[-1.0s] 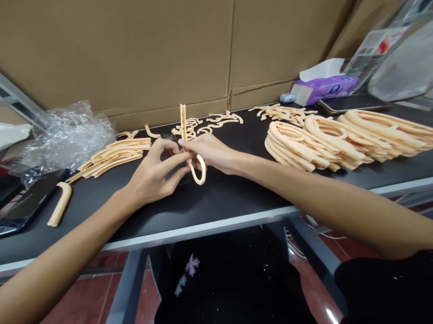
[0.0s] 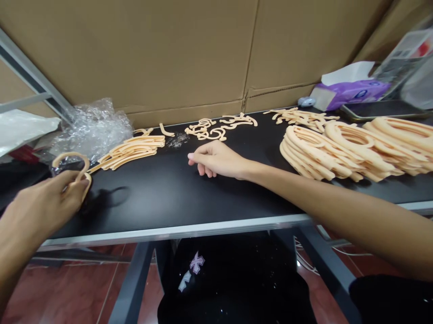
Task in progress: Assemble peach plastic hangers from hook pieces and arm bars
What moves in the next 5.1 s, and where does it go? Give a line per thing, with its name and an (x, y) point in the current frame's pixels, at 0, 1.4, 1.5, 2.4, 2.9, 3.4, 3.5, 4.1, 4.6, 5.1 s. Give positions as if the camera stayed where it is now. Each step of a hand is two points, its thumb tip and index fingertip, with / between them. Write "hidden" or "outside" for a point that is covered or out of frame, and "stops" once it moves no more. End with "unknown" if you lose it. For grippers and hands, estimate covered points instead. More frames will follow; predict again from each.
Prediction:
peach plastic hanger hook: hidden (211, 138) (208, 137) (207, 137) (210, 131) (188, 106) (181, 99) (171, 96) stops
peach hanger arm bar: hidden (149, 163) (148, 163) (139, 180) (139, 180) (139, 180) (139, 180) (139, 180) (147, 182) (185, 135)
peach plastic hanger hook: hidden (218, 134) (217, 136) (213, 146) (217, 141) (214, 144) stops
right hand: (187, 157)/(191, 168) (224, 143)/(221, 142) (227, 141)/(222, 142) (217, 146)/(215, 150) (227, 148)/(227, 143) (231, 143)/(227, 143) (226, 141)/(224, 143) (193, 161)/(191, 164) (155, 184)/(151, 181) (191, 138)/(184, 142)

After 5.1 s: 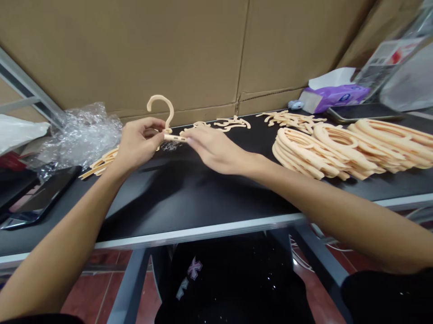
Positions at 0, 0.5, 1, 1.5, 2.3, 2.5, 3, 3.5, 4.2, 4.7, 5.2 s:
peach plastic hanger hook: (166, 103) (184, 122) (184, 126) (180, 124) (180, 124) (179, 125) (184, 131) (182, 132) (158, 99) (178, 111) (197, 157)
peach hanger arm bar: hidden hidden hidden hidden hidden hidden hidden hidden hidden (169, 157) (162, 187)
peach hanger arm bar: (180, 139) (208, 119) (207, 122) (203, 122) (200, 120) (198, 121) (204, 120) (208, 117) (195, 127) (193, 142) (231, 172)
left hand: (171, 137)/(169, 131) (189, 151)/(188, 147) (189, 152)/(187, 148) (187, 152)/(185, 148) (188, 149)/(186, 150) (189, 148)/(186, 150) (189, 150)/(190, 152) (188, 148)/(188, 150) (175, 129)/(172, 125) (186, 142)/(183, 139) (197, 172)/(193, 174)
right hand: (186, 142)/(179, 146) (196, 115)/(201, 125) (203, 125)/(199, 127) (196, 122)/(194, 124) (192, 121)/(188, 125) (193, 120)/(189, 123) (197, 119)/(196, 122) (201, 117)/(199, 118) (211, 109)/(217, 106) (197, 144)/(194, 146) (213, 171)/(212, 175)

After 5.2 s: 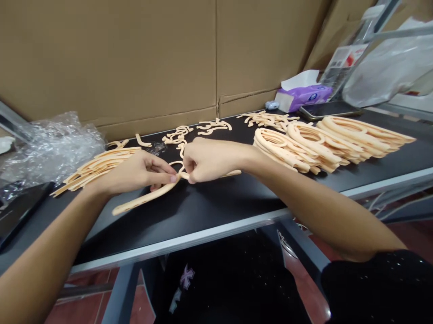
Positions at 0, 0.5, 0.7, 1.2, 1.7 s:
peach plastic hanger hook: (179, 164) (184, 152) stops
peach hanger arm bar: (145, 197) (165, 182) stops
peach hanger arm bar: (213, 176) (195, 167) (195, 168) (214, 168) (214, 168)
left hand: (178, 179)/(177, 182) (172, 168)/(171, 171) (127, 150)/(127, 150) (126, 168)/(129, 169) (133, 165)/(135, 166)
right hand: (195, 177)/(195, 180) (196, 165)/(194, 164) (192, 159)/(195, 162) (205, 150)/(203, 156) (214, 144)/(207, 145)

